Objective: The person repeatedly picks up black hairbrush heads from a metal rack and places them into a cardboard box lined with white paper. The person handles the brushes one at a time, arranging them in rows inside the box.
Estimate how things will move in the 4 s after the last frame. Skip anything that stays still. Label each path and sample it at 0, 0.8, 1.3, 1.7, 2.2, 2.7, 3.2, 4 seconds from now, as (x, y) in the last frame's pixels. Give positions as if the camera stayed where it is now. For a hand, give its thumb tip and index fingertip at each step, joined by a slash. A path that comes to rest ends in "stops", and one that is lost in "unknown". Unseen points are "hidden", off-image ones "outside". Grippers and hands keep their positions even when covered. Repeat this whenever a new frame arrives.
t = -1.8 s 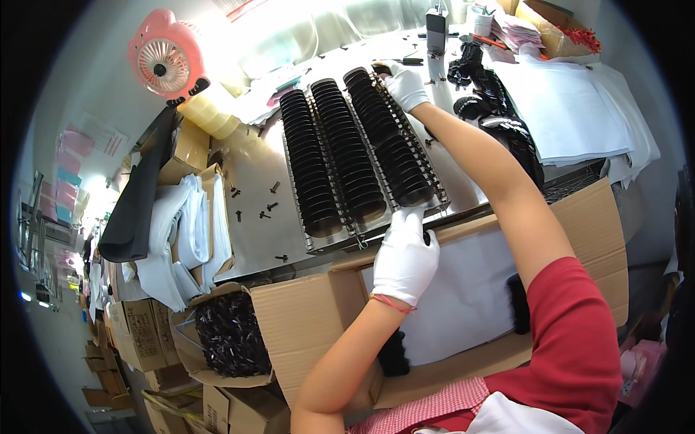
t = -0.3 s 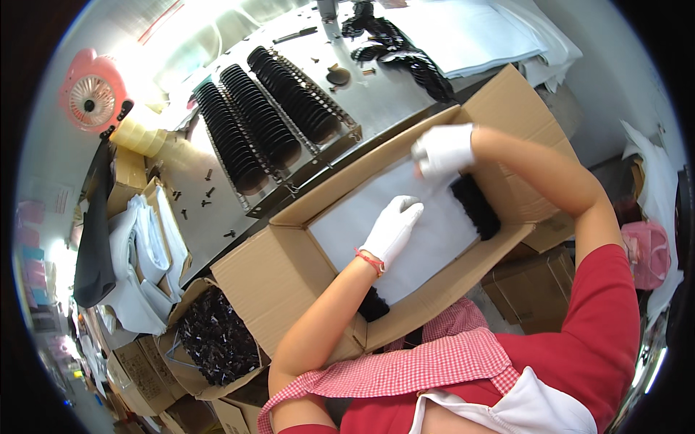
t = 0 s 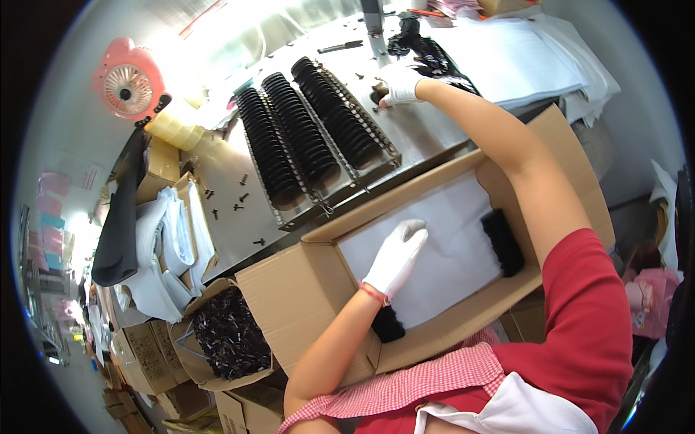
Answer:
single dark round lens: (378, 95) (402, 95) (399, 203) (385, 247) hidden hidden hidden hidden
stack of dark round lenses: (301, 128) (301, 128) (301, 128) (301, 128) (301, 128) (301, 128) (280, 127) (288, 108)
left hand: (426, 234)/(422, 224) (416, 219)/(416, 208) (406, 203)/(416, 205) (381, 254)/(378, 253) (394, 283)/(380, 284) (376, 217)/(356, 194) (346, 229)/(335, 210) (359, 186)/(354, 170)
right hand: (381, 108)/(372, 79) (403, 113)/(398, 99) (398, 191)/(395, 182) (392, 121)/(398, 127) (333, 174)/(335, 137) (319, 175)/(312, 140) (316, 178)/(292, 158) (299, 139)/(291, 114)

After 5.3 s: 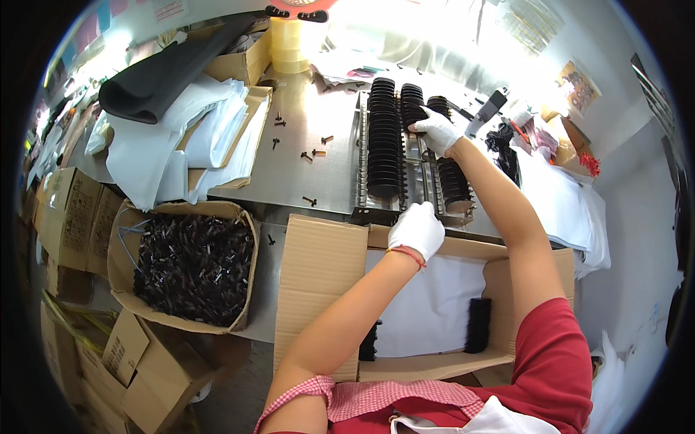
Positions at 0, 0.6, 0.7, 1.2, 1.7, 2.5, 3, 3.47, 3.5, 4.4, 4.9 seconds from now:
stack of dark round lenses: (413, 109) (400, 109) (410, 111) (428, 199) (427, 209) (430, 212) (473, 258) (477, 314) (477, 317) (483, 295) (483, 295)
stack of dark round lenses: (383, 137) (383, 137) (383, 137) (383, 137) (383, 137) (383, 137) (383, 137) (383, 137) (383, 137) (390, 135) (394, 125)
left hand: (435, 221)/(425, 214) (437, 219)/(430, 214) (442, 211)/(433, 207) (412, 170)/(413, 169) (446, 219)/(435, 204) (442, 220)/(435, 212) (458, 244)/(461, 238) (433, 250)/(438, 240) (426, 242)/(432, 229) (382, 196)/(361, 153) (365, 168)/(356, 157)
right hand: (407, 125)/(404, 106) (410, 122)/(402, 102) (418, 123)/(407, 107) (425, 210)/(410, 186) (402, 99)/(401, 85) (425, 91)/(418, 77) (466, 270)/(467, 247) (470, 295)/(469, 288) (468, 294)/(470, 289) (404, 215)/(404, 216) (405, 213)/(403, 214)

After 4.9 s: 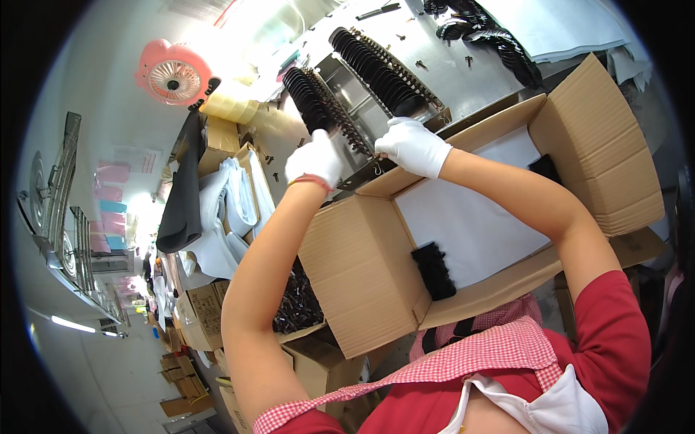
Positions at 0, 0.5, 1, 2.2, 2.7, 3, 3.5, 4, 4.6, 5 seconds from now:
stack of dark round lenses: (308, 104) (311, 103) (368, 146) (376, 144) (379, 141) (383, 138) (314, 230) (350, 163) (372, 152) (381, 149)
left hand: (325, 150)/(317, 146) (367, 167)/(357, 160) (335, 124)/(320, 123) (321, 115)/(315, 112) (262, 189)/(257, 185) (280, 283)/(275, 270) (268, 198)/(290, 200) (319, 106)/(361, 125) (318, 110)/(292, 93) (324, 100)/(307, 95)
right hand: (388, 152)/(387, 154) (369, 166)/(355, 138) (376, 162)/(357, 134) (369, 154)/(364, 132) (374, 148)/(365, 130) (376, 143)/(363, 123) (324, 249)/(299, 219) (347, 187)/(332, 144) (368, 162)/(366, 148) (378, 158)/(371, 147)

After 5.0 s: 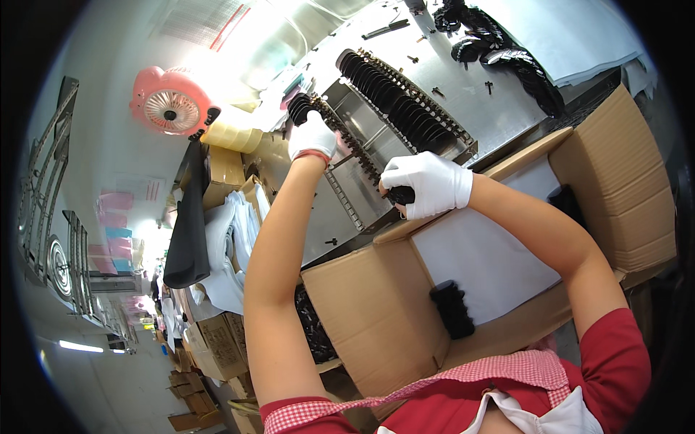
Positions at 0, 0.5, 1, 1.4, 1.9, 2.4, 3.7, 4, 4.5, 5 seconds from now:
stack of dark round lenses: (401, 195) (368, 193) (389, 197) (397, 197) (398, 186) (437, 224) (440, 285) stops
stack of dark round lenses: (394, 102) (394, 102) (394, 102) (394, 102) (394, 102) (394, 102) (394, 102) (394, 102) (394, 102) (376, 88)
left hand: (333, 131)/(313, 125) (353, 174)/(363, 166) (366, 164)/(394, 187) (316, 119)/(295, 84) (295, 120)/(284, 108) (430, 189)/(425, 162) (462, 258)/(446, 259) (457, 253)/(441, 258) (431, 152)/(383, 125) (441, 139)/(420, 137)
right hand: (397, 204)/(390, 192) (363, 229)/(351, 148) (387, 210)/(379, 171) (402, 208)/(383, 182) (397, 200)/(385, 169) (420, 246)/(420, 180) (480, 282)/(481, 279) (464, 300)/(467, 292) (431, 234)/(418, 216) (411, 227)/(392, 197)

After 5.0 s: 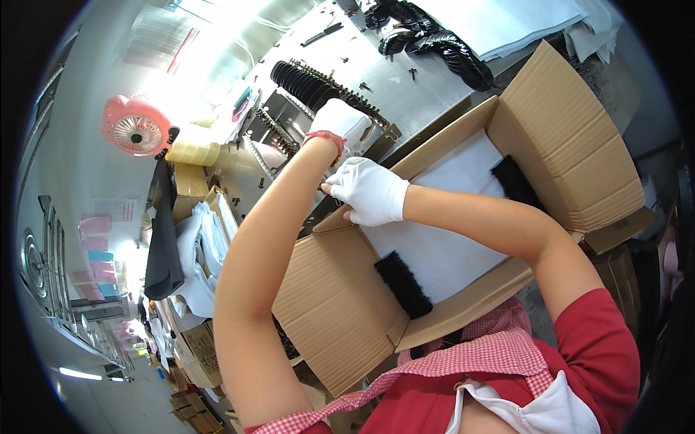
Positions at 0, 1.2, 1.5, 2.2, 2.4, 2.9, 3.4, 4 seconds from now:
stack of dark round lenses: (308, 89) (307, 92) (341, 159) (328, 160) (326, 175) (333, 221) (319, 216) (338, 146)
left hand: (370, 127)/(354, 128) (328, 113)/(297, 100) (331, 100)/(320, 98) (317, 144)/(328, 131) (323, 150)/(338, 143) (328, 205)/(341, 209) (329, 221)/(336, 210) (320, 88)/(297, 82)
right hand: (350, 211)/(330, 185) (349, 165)/(336, 150) (345, 166)/(332, 152) (333, 188)/(309, 129) (348, 204)/(304, 136) (256, 205)/(244, 194) (329, 232)/(300, 199) (340, 155)/(328, 144)

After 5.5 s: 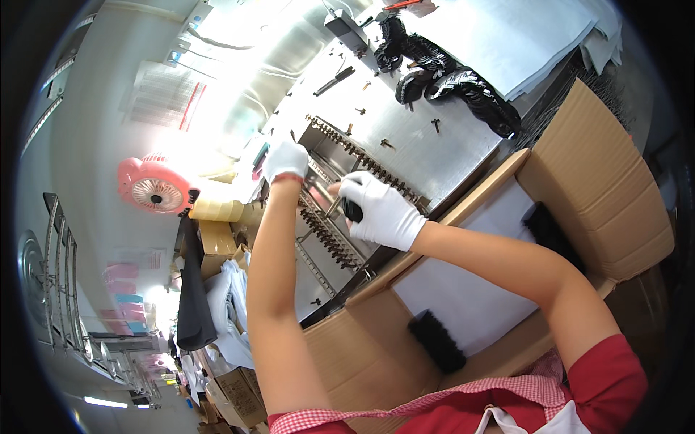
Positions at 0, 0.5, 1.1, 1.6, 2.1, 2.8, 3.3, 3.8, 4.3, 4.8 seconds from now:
metal slotted rack: (337, 201) (337, 201) (337, 201) (337, 201) (310, 197) (219, 337) (259, 372) (291, 378) (216, 369) (333, 276)
stack of dark round lenses: (352, 209) (383, 275) (419, 308) (424, 309) (415, 321) (415, 321) (415, 321) (415, 321) (415, 321) hidden
thin metal rod: hidden hidden hidden hidden hidden hidden (244, 299) (342, 244) (599, 16) (604, 68)
left hand: (293, 147)/(289, 147) (395, 261)/(380, 227) (437, 306)/(425, 300) (438, 291)/(423, 285) (337, 309)/(326, 305) (221, 359)/(177, 353) (256, 389)/(226, 377) (283, 390)/(258, 374) (235, 385)/(198, 365) (309, 327)/(261, 254)
right hand: (350, 219)/(332, 195) (383, 286)/(352, 253) outside (371, 304)/(355, 293) (352, 242)/(350, 215) (273, 330)/(292, 321) (240, 278)/(248, 279) (283, 163)/(286, 179) unknown

